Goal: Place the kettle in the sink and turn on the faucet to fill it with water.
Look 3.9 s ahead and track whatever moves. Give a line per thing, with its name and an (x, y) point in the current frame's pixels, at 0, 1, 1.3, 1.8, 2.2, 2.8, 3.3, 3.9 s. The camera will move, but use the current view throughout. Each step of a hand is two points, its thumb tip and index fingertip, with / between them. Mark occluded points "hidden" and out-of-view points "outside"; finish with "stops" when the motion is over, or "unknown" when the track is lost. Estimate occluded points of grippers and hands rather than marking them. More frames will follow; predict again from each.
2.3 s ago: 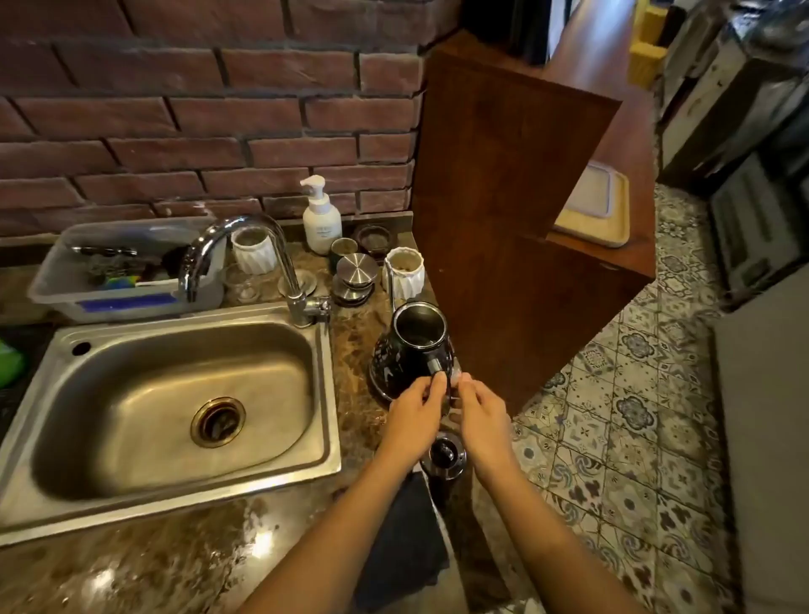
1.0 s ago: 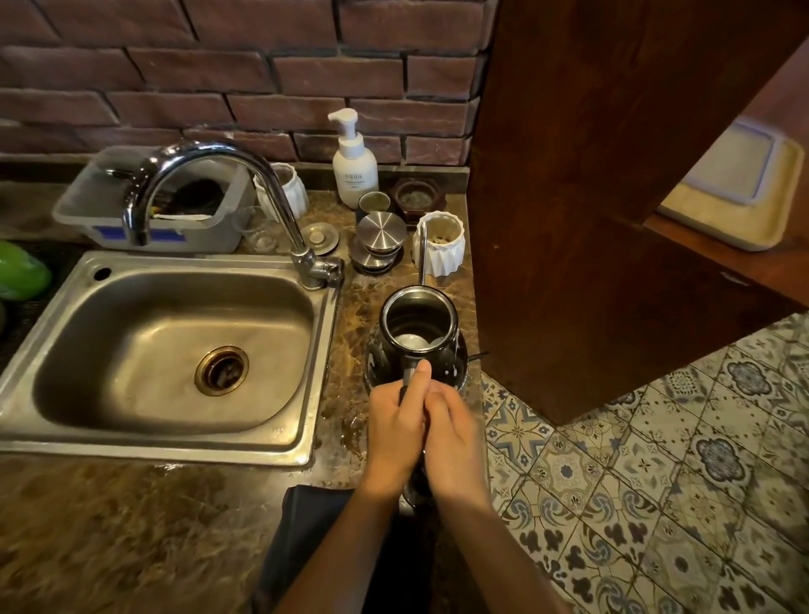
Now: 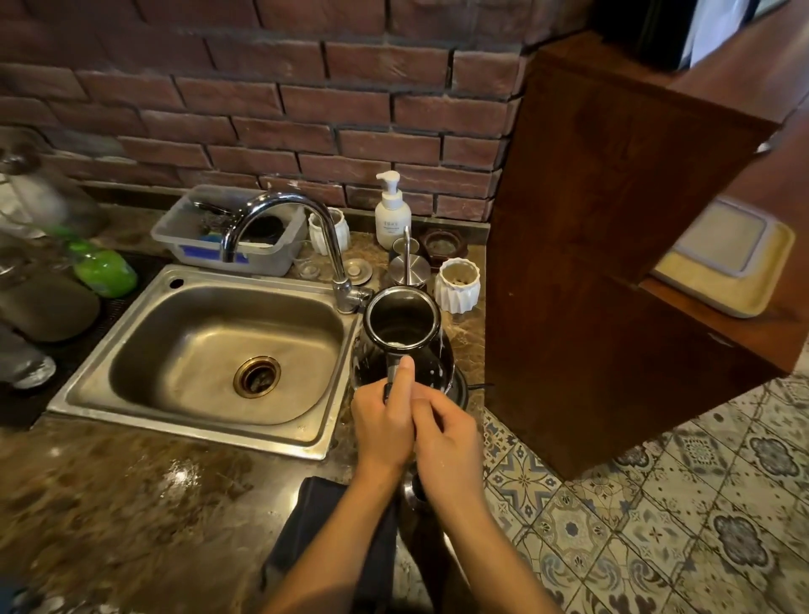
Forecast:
black gooseneck kettle: (403, 344) (86, 448) (36, 453) (91, 396) (113, 360) (158, 307) (205, 309) (207, 308)
left hand: (411, 364)/(416, 417) (77, 481)/(95, 547) (39, 486)/(52, 557) (101, 420)/(113, 481) (116, 378)/(126, 431) (158, 318)/(165, 362) (210, 316)/(227, 340) (215, 313)/(209, 357)
right hand: (415, 392)/(395, 378) (101, 520)/(68, 500) (47, 527)/outside (82, 462)/(63, 440) (165, 411)/(147, 401) (339, 297)/(368, 286) (360, 300)/(365, 294) (369, 306)/(376, 298)

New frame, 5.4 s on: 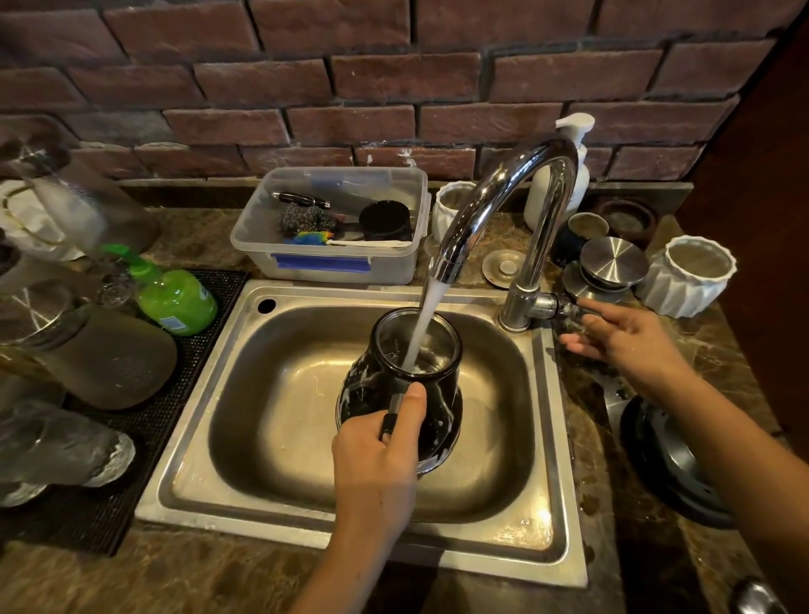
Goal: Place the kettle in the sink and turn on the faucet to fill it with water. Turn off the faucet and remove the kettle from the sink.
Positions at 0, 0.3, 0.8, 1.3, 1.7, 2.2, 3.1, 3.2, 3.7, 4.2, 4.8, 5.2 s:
black gooseneck kettle: (403, 382) (402, 386) (403, 387) (404, 387) (402, 387) (402, 390) (409, 402) (405, 408) (380, 503) outside outside outside
left hand: (424, 392)/(409, 467) (422, 398)/(407, 472) (423, 400)/(406, 475) (424, 400)/(414, 475) (420, 398)/(409, 470) (417, 405)/(408, 476) (419, 418)/(413, 506) (416, 432)/(417, 525) (319, 593)/outside outside outside outside
right hand: (587, 321)/(577, 302) (586, 320)/(576, 301) (583, 322)/(576, 302) (584, 322)/(576, 301) (584, 317)/(578, 302) (583, 316)/(580, 301) (536, 365)/(536, 332) (531, 400)/(512, 392) outside outside outside outside

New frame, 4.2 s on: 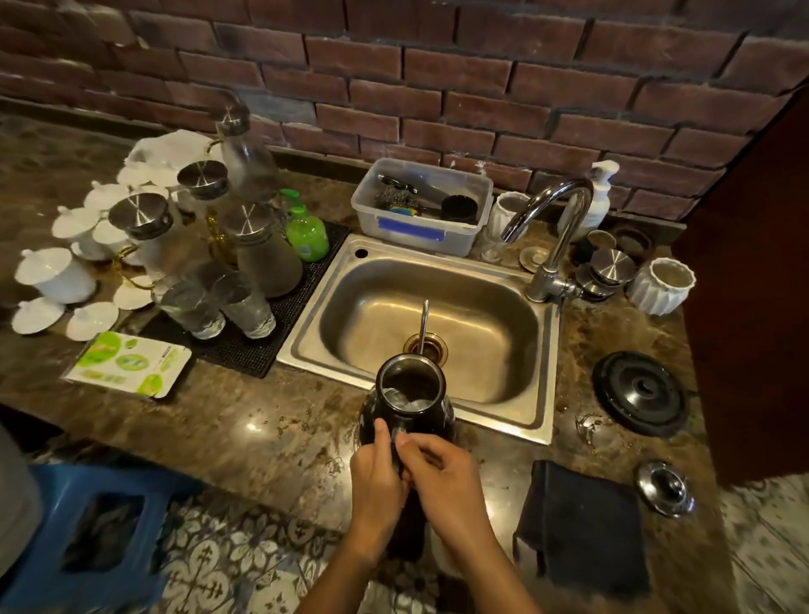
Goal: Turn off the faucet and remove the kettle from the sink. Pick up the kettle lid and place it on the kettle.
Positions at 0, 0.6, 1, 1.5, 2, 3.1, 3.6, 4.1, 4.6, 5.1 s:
black gooseneck kettle: (408, 405) (387, 418) (384, 424) (385, 425) (385, 426) (385, 434) stops
round steel kettle lid: (664, 487) (664, 487) (664, 487) (664, 487) (664, 487) (664, 487) (664, 487) (647, 484) (638, 483) (625, 477)
left hand: (382, 420)/(413, 474) (351, 438)/(373, 494) (349, 445)/(368, 497) (348, 449)/(377, 493) (351, 451)/(383, 494) (342, 417)/(353, 392) (586, 457)/(583, 436) (654, 438)/(659, 474) (650, 445)/(658, 476) (615, 443)/(624, 467)
right hand: (397, 432)/(386, 437) (365, 451)/(354, 452) (364, 461)/(361, 454) (363, 466)/(361, 457) (363, 466)/(349, 462) (436, 462)/(430, 450) (621, 484)/(610, 473) (686, 486)/(683, 467) (676, 483)/(671, 477) (664, 481)/(660, 470)

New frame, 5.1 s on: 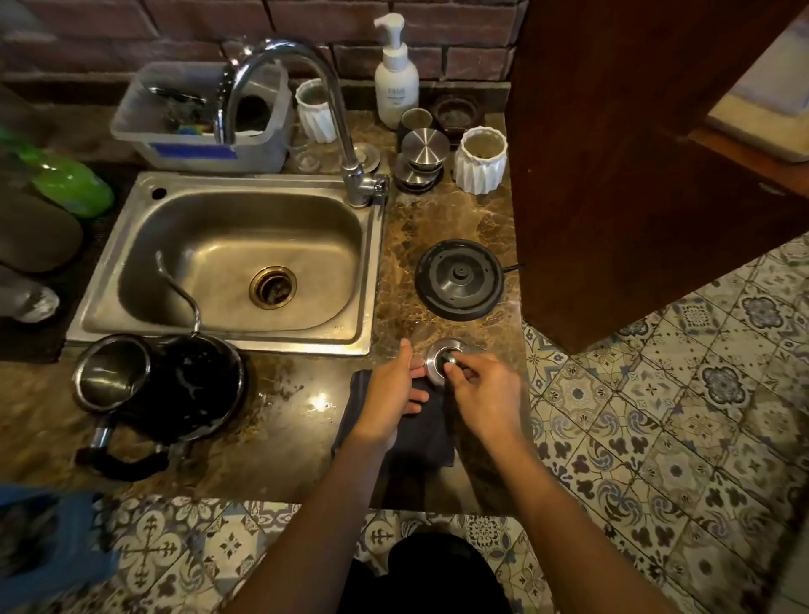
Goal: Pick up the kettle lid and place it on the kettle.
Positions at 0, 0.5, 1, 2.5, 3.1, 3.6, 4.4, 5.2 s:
round steel kettle lid: (449, 363) (372, 379) (259, 427) (84, 377) (88, 375) (99, 372) (110, 368) (105, 368)
left hand: (405, 338)/(426, 358) (310, 361)/(345, 376) (174, 415)/(220, 426) (6, 379)/(42, 386) (29, 379)/(41, 389) (65, 396)/(75, 352) (79, 389)/(94, 348) (69, 388)/(92, 351)
right hand: (452, 363)/(454, 352) (369, 383)/(371, 367) (248, 435)/(255, 414) (66, 371)/(70, 352) (67, 374)/(75, 354) (70, 373)/(71, 355) (78, 373)/(79, 356) (76, 378)/(93, 355)

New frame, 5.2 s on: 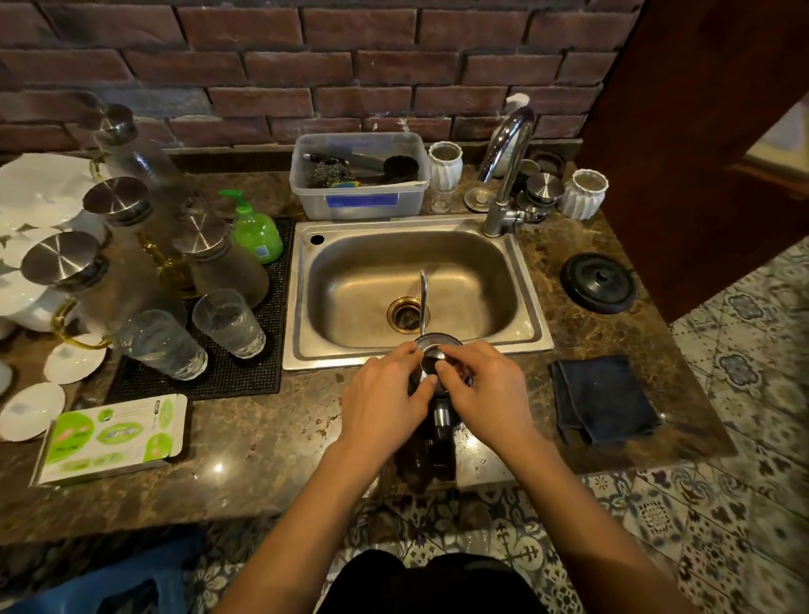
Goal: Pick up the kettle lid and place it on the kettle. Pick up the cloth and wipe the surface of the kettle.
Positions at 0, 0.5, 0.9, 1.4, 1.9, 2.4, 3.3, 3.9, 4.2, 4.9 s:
black gooseneck kettle: (432, 392) (432, 392) (432, 392) (432, 392) (432, 392) (432, 392) (430, 394) (426, 403) stops
dark cloth: (602, 399) (602, 399) (595, 399) (603, 403) (605, 402) (556, 373) (467, 388) (438, 398) (446, 396) (455, 411)
left hand: (434, 373)/(424, 347) (567, 355)/(558, 331) (587, 397)/(576, 382) (616, 377)/(606, 359) (621, 356)/(635, 342) (556, 332)/(552, 327) (477, 354)/(480, 352) (469, 320)/(460, 321) (468, 312)/(458, 318) (461, 311)/(454, 318)
right hand: (441, 363)/(439, 346) (537, 374)/(524, 347) (621, 386)/(628, 371) (625, 382)/(631, 384) (619, 373)/(631, 370) (562, 348)/(564, 345) (476, 335)/(462, 327) (468, 364)/(451, 346) (468, 390)/(464, 359) (458, 405)/(467, 367)

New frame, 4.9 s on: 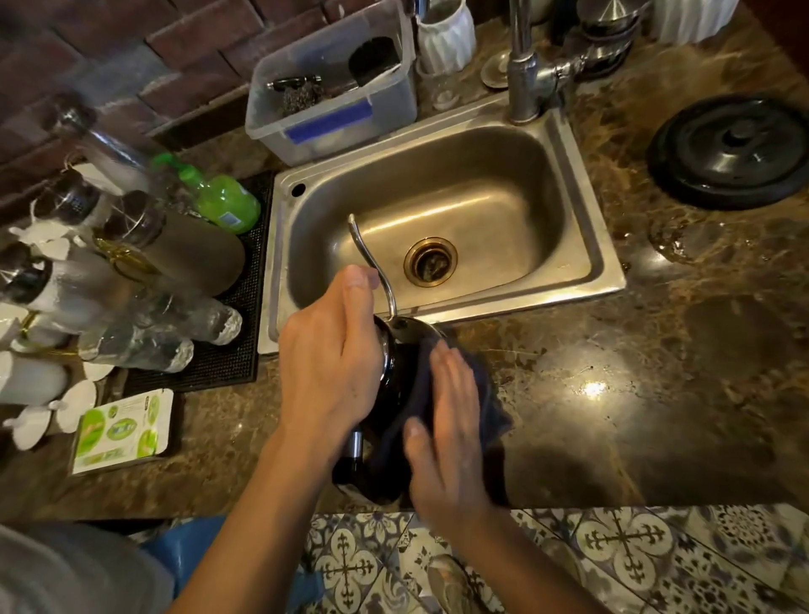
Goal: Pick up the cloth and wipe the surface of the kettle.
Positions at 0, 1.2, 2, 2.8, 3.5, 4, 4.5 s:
black gooseneck kettle: (383, 392) (398, 392) (385, 390) (375, 403) (396, 409) (389, 418) (340, 425)
dark cloth: (436, 405) (409, 342) (397, 376) (421, 385) (477, 442) (468, 413) (424, 497)
left hand: (347, 268)/(385, 274) (351, 271)/(380, 282) (348, 268)/(380, 266) (354, 271)/(381, 274) (356, 275)/(381, 288) (329, 327)/(330, 290) (260, 446)/(272, 396)
right hand: (415, 406)/(434, 344) (386, 305)/(383, 314) (403, 321)/(377, 306) (402, 349)/(385, 304) (507, 403)/(473, 396) (502, 368)/(463, 365) (458, 438)/(441, 419)

